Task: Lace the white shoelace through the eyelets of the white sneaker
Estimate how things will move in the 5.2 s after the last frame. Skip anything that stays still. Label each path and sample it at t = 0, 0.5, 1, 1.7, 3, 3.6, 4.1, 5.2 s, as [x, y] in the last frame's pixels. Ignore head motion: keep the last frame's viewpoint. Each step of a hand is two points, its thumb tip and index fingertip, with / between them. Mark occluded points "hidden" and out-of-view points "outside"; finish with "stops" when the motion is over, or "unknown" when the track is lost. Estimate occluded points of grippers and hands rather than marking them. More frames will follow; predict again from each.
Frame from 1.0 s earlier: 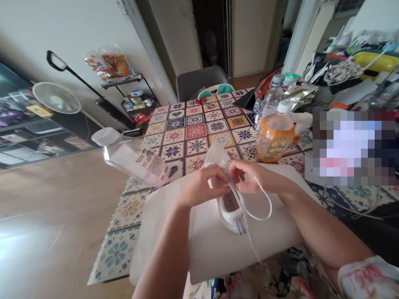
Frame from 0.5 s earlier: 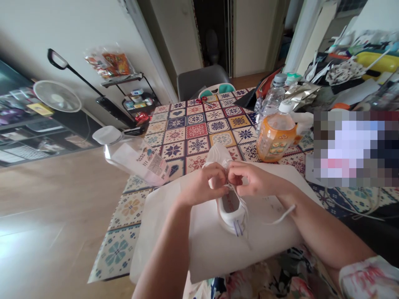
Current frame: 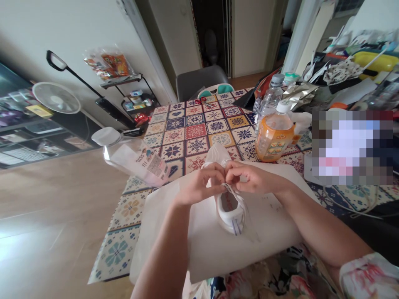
white shoelace: [231, 188] [226, 182] [223, 180] [227, 179] [225, 167] [224, 183] [224, 183] [224, 176]
left hand: [227, 189]/[224, 189] [174, 176]/[182, 183] [208, 186]/[205, 183] [231, 180]/[223, 179] [212, 161]/[208, 168] [204, 180]/[195, 185] [212, 191]/[208, 196] [229, 180]/[225, 167]
right hand: [231, 189]/[232, 190] [265, 160]/[264, 170] [265, 142]/[258, 148] [231, 167]/[237, 175] [243, 166]/[243, 165] [248, 164]/[254, 167] [234, 186]/[241, 184] [222, 178]/[226, 175]

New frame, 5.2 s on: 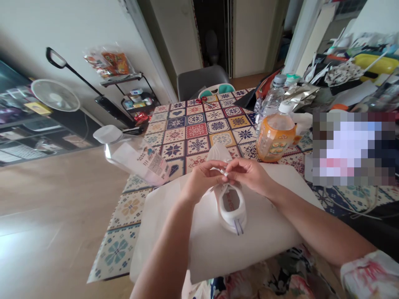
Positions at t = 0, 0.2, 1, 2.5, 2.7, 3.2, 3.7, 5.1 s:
white shoelace: [225, 175] [225, 175] [224, 178] [227, 179] [228, 178] [228, 184] [231, 184] [223, 181]
left hand: [231, 180]/[227, 167] [232, 179]/[223, 173] [231, 178]/[225, 176] [220, 173]/[220, 177] [220, 172]/[219, 176] [227, 192]/[225, 187] [225, 191]/[224, 190] [158, 161]/[161, 166]
right hand: [224, 177]/[227, 175] [226, 179]/[228, 174] [228, 178]/[227, 182] [232, 198]/[236, 200] [229, 171]/[239, 183] [229, 183]/[234, 185] [234, 187]/[232, 178] [240, 161]/[244, 169]

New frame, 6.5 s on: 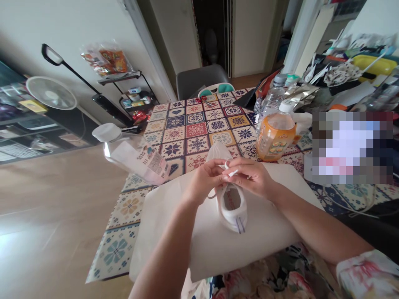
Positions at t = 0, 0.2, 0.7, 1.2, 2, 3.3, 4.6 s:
white shoelace: [227, 173] [227, 172] [227, 172] [228, 171] [227, 173] [223, 181] [225, 184]
left hand: [233, 177]/[228, 165] [232, 178]/[232, 163] [234, 175]/[226, 174] [232, 171]/[226, 165] [231, 171]/[227, 166] [174, 182]/[163, 168] [219, 195]/[214, 194]
right hand: [229, 180]/[223, 179] [230, 175]/[221, 177] [233, 171]/[230, 173] [231, 170]/[231, 173] [228, 173]/[226, 177] [278, 165]/[277, 170] [246, 179]/[246, 191]

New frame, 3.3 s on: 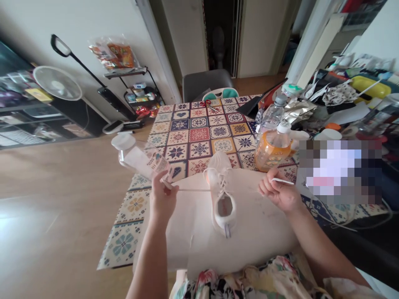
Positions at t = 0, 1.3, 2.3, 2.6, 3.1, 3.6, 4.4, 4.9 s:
left hand: [178, 186]/[168, 172] [218, 202]/[213, 199] [218, 210]/[213, 212] [220, 210]/[215, 208] [215, 213]/[214, 214] [215, 188]/[214, 195] [225, 191]/[219, 181] [227, 190]/[224, 189]
right hand: [271, 181]/[271, 184] [243, 190]/[241, 200] [237, 186]/[234, 190] [237, 184]/[235, 189] [236, 186]/[234, 190] [234, 184]/[232, 186] [225, 190]/[228, 188] [229, 184]/[229, 188]

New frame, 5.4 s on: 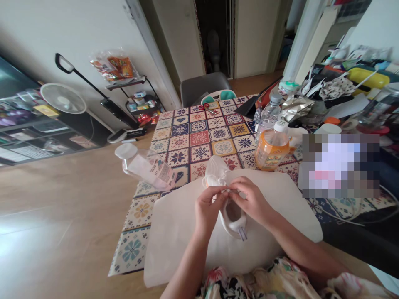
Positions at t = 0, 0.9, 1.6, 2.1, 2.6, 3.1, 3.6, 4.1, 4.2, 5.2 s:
white shoelace: [226, 191] [227, 195] [227, 193] [228, 213] [226, 210] [224, 195] [226, 196] [235, 203] [235, 202] [225, 194]
left hand: [226, 193]/[226, 188] [219, 186]/[219, 189] [216, 192]/[218, 190] [226, 204]/[227, 200] [229, 202]/[227, 205] [210, 197]/[212, 206] [205, 216]/[204, 215] [235, 210]/[233, 213] [237, 212]/[235, 214] [186, 190]/[184, 193]
right hand: [229, 193]/[227, 193] [234, 209]/[237, 213] [237, 194]/[236, 198] [236, 270]/[233, 286] [233, 200]/[228, 203] [251, 189]/[254, 196] [274, 172]/[271, 176] [240, 201]/[237, 208] [240, 195]/[242, 202] [264, 169]/[263, 176]

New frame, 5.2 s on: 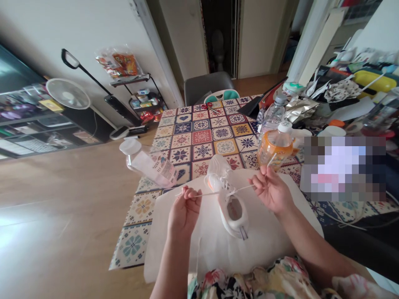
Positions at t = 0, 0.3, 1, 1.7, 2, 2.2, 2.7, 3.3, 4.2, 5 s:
left hand: [188, 187]/[186, 190] [184, 187]/[181, 198] [211, 206]/[209, 211] [230, 194]/[230, 196] [233, 192]/[228, 190] [232, 192]/[226, 184] [229, 193]/[226, 194] [228, 190]/[228, 192] [220, 184]/[220, 188] [229, 204]/[229, 204]
right hand: [267, 169]/[265, 176] [274, 177]/[273, 191] [247, 198]/[251, 203] [230, 189]/[229, 191] [231, 195]/[230, 193] [232, 190]/[228, 192] [232, 187]/[229, 182] [229, 194]/[229, 193] [234, 214]/[238, 214] [239, 196]/[233, 194]

